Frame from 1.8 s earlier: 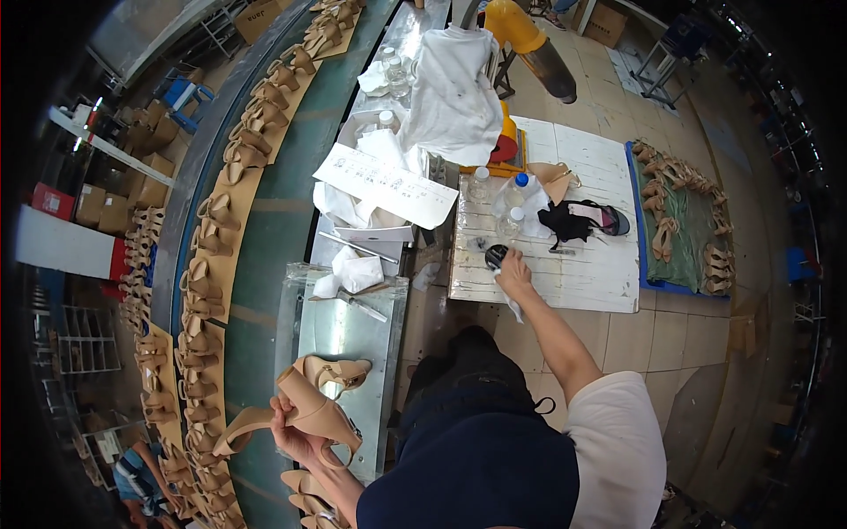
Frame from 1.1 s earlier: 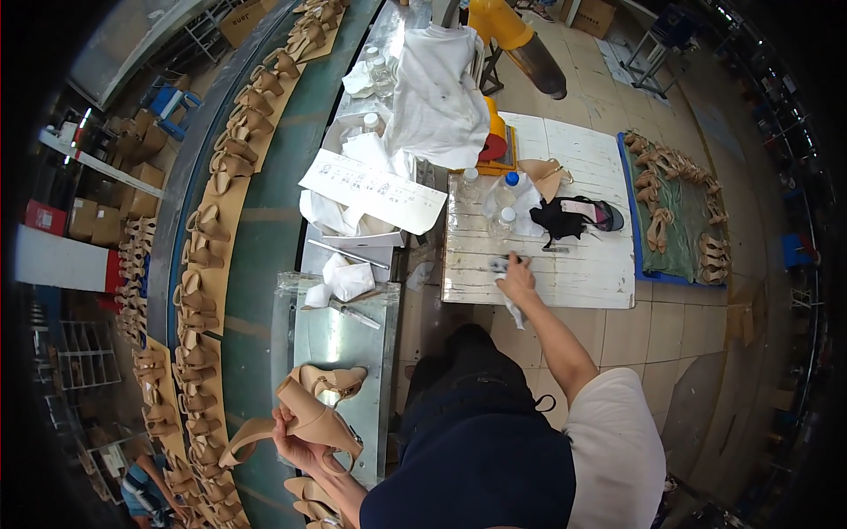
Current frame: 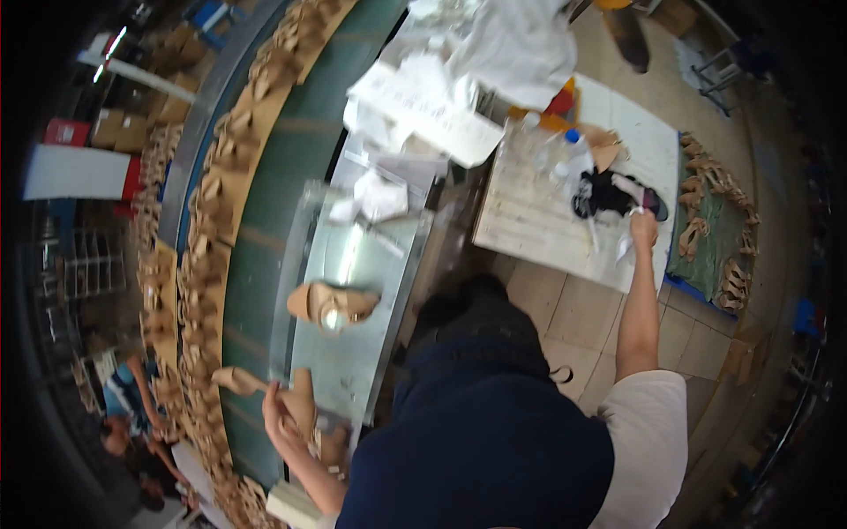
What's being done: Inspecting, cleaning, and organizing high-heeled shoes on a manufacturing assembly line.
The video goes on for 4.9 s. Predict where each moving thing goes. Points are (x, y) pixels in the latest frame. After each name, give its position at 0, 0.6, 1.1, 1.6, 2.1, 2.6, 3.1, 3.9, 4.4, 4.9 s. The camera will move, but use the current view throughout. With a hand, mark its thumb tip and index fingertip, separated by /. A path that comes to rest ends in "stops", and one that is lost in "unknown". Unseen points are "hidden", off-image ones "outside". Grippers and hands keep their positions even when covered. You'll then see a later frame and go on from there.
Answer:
beige high-heeled sandal: (285, 399) (318, 370) (312, 364) stops
black fabric apron: (606, 193) (593, 184) (650, 175) (447, 320) (420, 294) (419, 328) (405, 342) (416, 332) (434, 326) (465, 300)
left hand: (274, 385)/(280, 390) (312, 366)/(318, 373) (356, 363)/(358, 354) (459, 347)/(427, 271) (406, 336)/(395, 337) (404, 349)/(397, 341) (377, 383)/(372, 378) (387, 369)/(371, 355) (396, 361)/(379, 345) (487, 329)/(444, 266)
right hand: (636, 213)/(639, 212) (595, 190)/(604, 169) (688, 181)/(693, 180) (458, 296)/(460, 287) (446, 257)/(433, 255) (480, 300)/(461, 289) (482, 267)/(465, 261) (484, 285)/(487, 280) (497, 261)/(512, 264) (464, 263)/(455, 269)

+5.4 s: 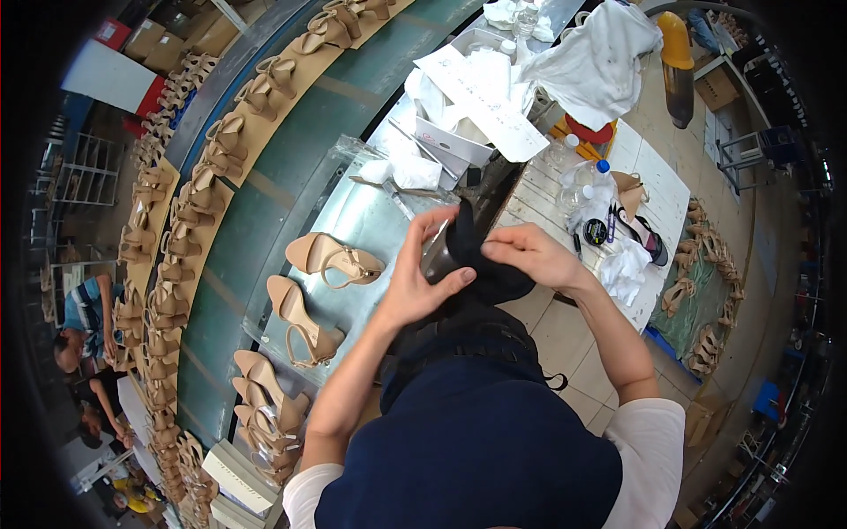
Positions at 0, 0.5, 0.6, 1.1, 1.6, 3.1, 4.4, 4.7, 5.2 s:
black fabric apron: (483, 258) (483, 265) (496, 262) (529, 240) (509, 251) (428, 290) (438, 291) (382, 348) (372, 371)
left hand: (474, 260)/(457, 234) (439, 270)/(446, 256) (436, 273)/(441, 260) (415, 290)/(418, 286) (414, 279)/(422, 286) (421, 319)/(404, 281) (410, 413)/(418, 412) (396, 411)/(411, 414) (411, 428)/(392, 410)
right hand: (491, 242)/(484, 247) (512, 238)/(548, 248) (531, 231)/(567, 242) (648, 165)/(636, 181) (609, 191)/(606, 213) (449, 277)/(445, 278) (467, 262)/(466, 264) (403, 361)/(400, 354) (400, 415)/(396, 412)

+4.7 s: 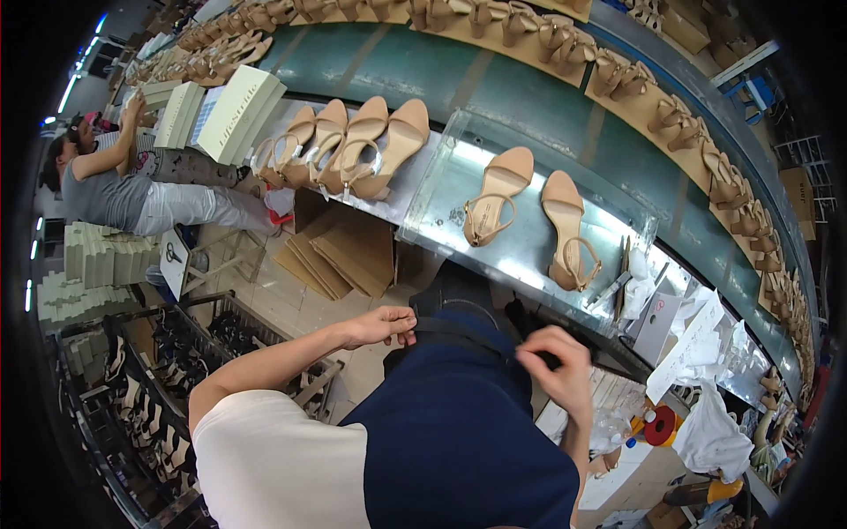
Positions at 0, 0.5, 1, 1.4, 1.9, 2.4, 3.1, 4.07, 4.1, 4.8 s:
black fabric apron: (529, 331) (466, 295) (473, 292) (472, 301) (563, 327) (573, 418) (494, 432) (610, 409) (611, 406) (542, 354)
left hand: (417, 323)/(414, 337) (408, 348)/(416, 317) (407, 344)/(402, 302) (412, 350)/(415, 320) (384, 342)/(393, 322) (393, 208)/(393, 200) (525, 287)/(537, 280) (565, 419)/(580, 415) (570, 416)/(586, 411) (456, 302)/(470, 302)
right hand: (523, 357)/(528, 351) (425, 337)/(422, 328) (428, 325)/(422, 320) (429, 342)/(425, 323) (550, 331)/(560, 317) (542, 415)/(542, 415) (464, 438)/(460, 441) (586, 457)/(606, 451) (588, 457)/(606, 453) (579, 457)/(586, 453)

